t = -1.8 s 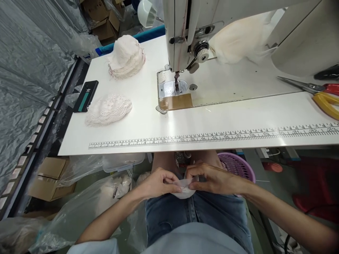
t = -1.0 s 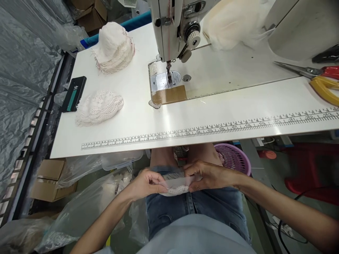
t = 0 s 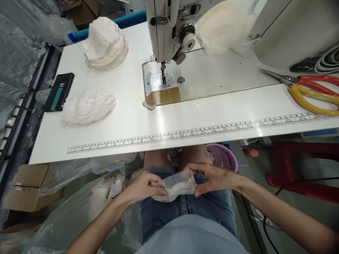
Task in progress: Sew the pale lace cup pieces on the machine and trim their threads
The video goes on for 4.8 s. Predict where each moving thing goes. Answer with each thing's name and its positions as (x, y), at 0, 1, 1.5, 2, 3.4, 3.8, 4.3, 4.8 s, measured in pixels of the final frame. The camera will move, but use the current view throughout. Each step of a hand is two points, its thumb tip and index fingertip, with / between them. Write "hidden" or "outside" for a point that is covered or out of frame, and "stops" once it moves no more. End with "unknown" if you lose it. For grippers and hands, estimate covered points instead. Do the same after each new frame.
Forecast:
pale lace cup pieces: (177, 187) (178, 191) (176, 194) (178, 192) (180, 186) (183, 188) (180, 184) (180, 186)
left hand: (169, 192)/(169, 192) (170, 196)/(171, 196) (174, 199)/(173, 196) (177, 196)/(175, 193) (178, 192)/(176, 184) (181, 192)/(178, 184) (180, 188)/(176, 182) (179, 195)/(177, 180)
right hand: (196, 196)/(186, 181) (188, 190)/(182, 191) (183, 199)/(182, 199) (184, 194)/(185, 197) (191, 192)/(193, 194) (195, 194)/(196, 195) (185, 191)/(189, 192) (186, 189)/(191, 192)

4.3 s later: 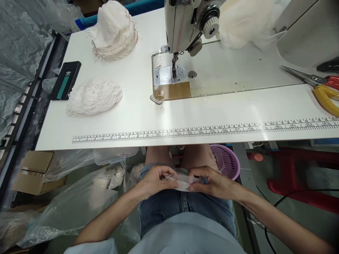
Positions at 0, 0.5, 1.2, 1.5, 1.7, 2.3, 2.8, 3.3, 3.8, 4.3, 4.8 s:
left hand: (182, 185)/(179, 179) (181, 192)/(180, 178) (184, 186)/(182, 186) (182, 187)/(180, 186) (183, 188)/(181, 187) (183, 187)/(180, 187) (184, 184)/(181, 186) (185, 185)/(183, 185) (185, 183)/(183, 185) (181, 181)/(181, 183) (182, 184)/(182, 185)
right hand: (188, 189)/(192, 190) (189, 187)/(193, 191) (189, 187)/(194, 191) (189, 188)/(194, 190) (189, 190)/(194, 192) (191, 191)/(192, 193) (190, 191)/(192, 193) (185, 189)/(191, 188) (186, 187)/(190, 188) (186, 181)/(188, 186) (184, 185)/(189, 187)

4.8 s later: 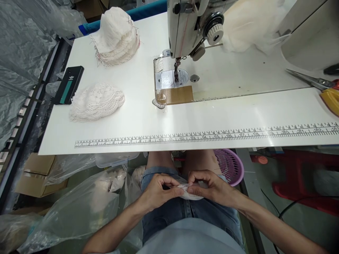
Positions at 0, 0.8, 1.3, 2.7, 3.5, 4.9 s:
pale lace cup pieces: (188, 191) (185, 189) (186, 189) (181, 188) (183, 190) (192, 192)
left hand: (185, 190)/(185, 191) (185, 187)/(184, 190) (187, 188)/(182, 191) (183, 188)/(182, 187) (193, 188)/(190, 189) (202, 193)/(195, 195)
right hand: (187, 192)/(193, 193) (187, 194)/(191, 194) (187, 194)/(191, 193) (239, 165)/(232, 148) (197, 183)/(197, 192) (199, 185)/(199, 189)

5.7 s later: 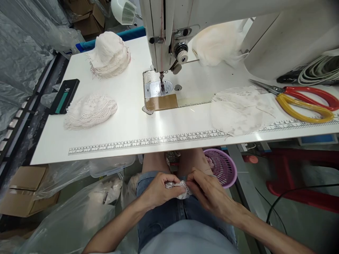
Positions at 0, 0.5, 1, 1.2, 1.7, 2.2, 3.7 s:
pale lace cup pieces: (181, 189) (185, 189) (176, 184) (175, 181) (174, 184) (176, 184) (180, 187)
left hand: (187, 188)/(182, 193) (189, 190)/(186, 193) (178, 182)/(174, 182) (176, 180)/(174, 184) (173, 196)/(177, 199) (176, 198)/(179, 199) (179, 182)/(179, 184)
right hand: (188, 180)/(190, 187) (210, 178)/(204, 169) (184, 183)/(187, 189) (182, 184)/(180, 183) (188, 186)/(186, 190) (191, 184)/(186, 188) (181, 187)/(183, 187)

